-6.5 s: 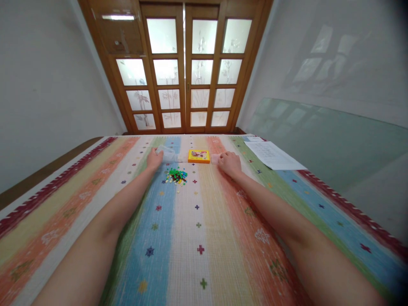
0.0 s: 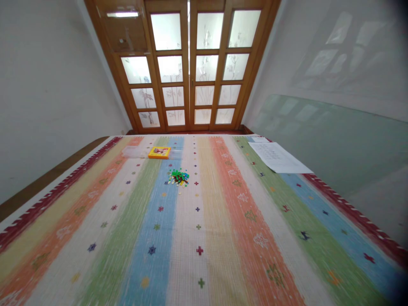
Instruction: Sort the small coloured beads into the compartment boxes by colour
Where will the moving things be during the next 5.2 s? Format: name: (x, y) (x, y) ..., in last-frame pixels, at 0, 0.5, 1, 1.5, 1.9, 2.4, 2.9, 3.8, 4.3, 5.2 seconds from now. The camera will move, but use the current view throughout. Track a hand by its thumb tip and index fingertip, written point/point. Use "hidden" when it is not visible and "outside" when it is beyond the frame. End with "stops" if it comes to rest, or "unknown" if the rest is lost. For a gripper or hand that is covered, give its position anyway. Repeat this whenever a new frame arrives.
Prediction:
pile of small coloured beads: (179, 177) (179, 177) (184, 176) (186, 170) (186, 167) (183, 166) (163, 165) (158, 168) (160, 168) (148, 165)

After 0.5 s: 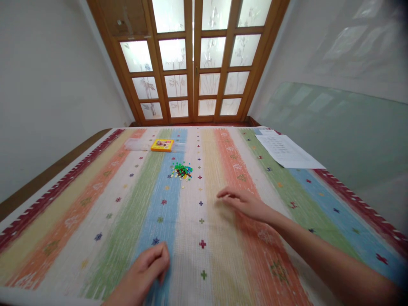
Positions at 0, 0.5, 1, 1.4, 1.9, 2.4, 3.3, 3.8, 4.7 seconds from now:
pile of small coloured beads: (182, 171) (186, 171) (189, 164) (189, 162) (185, 160) (165, 160) (159, 163) (162, 163) (150, 160)
right hand: (224, 202)/(218, 203) (202, 170)/(200, 165) (202, 171)/(199, 166) (202, 171)/(199, 166) (202, 171)/(199, 167) (202, 172)/(199, 167) (166, 166)/(160, 160) (175, 161)/(172, 156) (191, 175)/(186, 171)

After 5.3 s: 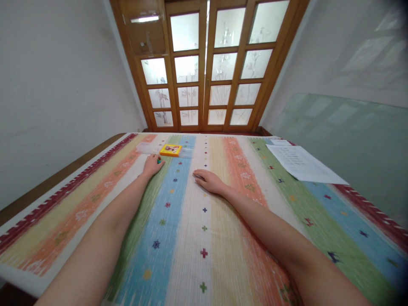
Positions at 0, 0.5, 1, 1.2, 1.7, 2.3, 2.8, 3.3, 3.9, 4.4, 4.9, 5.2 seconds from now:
left hand: (164, 161)/(161, 160) (175, 164)/(175, 163) (199, 180)/(198, 169) (199, 182)/(198, 170) (199, 184)/(198, 171) (199, 183)/(198, 171) (198, 181)/(198, 171) (198, 181)/(198, 171) (198, 182)/(197, 170) (201, 185)/(199, 171) stops
right hand: (197, 180)/(192, 176) (197, 179)/(193, 176) (208, 181)/(207, 173) (208, 182)/(207, 173) stops

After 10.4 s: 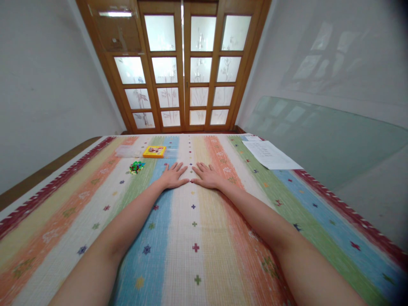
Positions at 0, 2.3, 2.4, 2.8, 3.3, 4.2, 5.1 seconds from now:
yellow box: (154, 151) (157, 149) (162, 150) (187, 150) (198, 152) stops
clear plastic compartment box: (128, 151) hidden (140, 149) (164, 149) (170, 150) (167, 150) (165, 150)
small clear plastic box: (171, 152) (173, 151) (177, 152) (202, 153) (214, 155) stops

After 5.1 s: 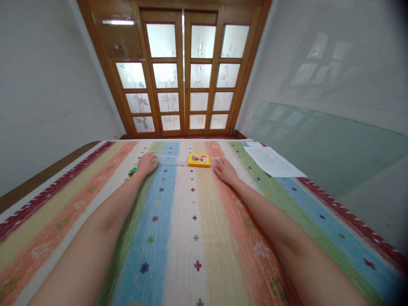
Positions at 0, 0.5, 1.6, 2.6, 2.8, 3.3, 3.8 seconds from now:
left hand: (158, 161)/(156, 158) (175, 166)/(170, 157) (175, 162)/(171, 154) (175, 166)/(174, 157) (166, 160)/(162, 154) (162, 161)/(160, 156) (144, 167)/(141, 164)
right hand: (216, 169)/(216, 161) (206, 166)/(210, 158) (208, 162)/(210, 156) stops

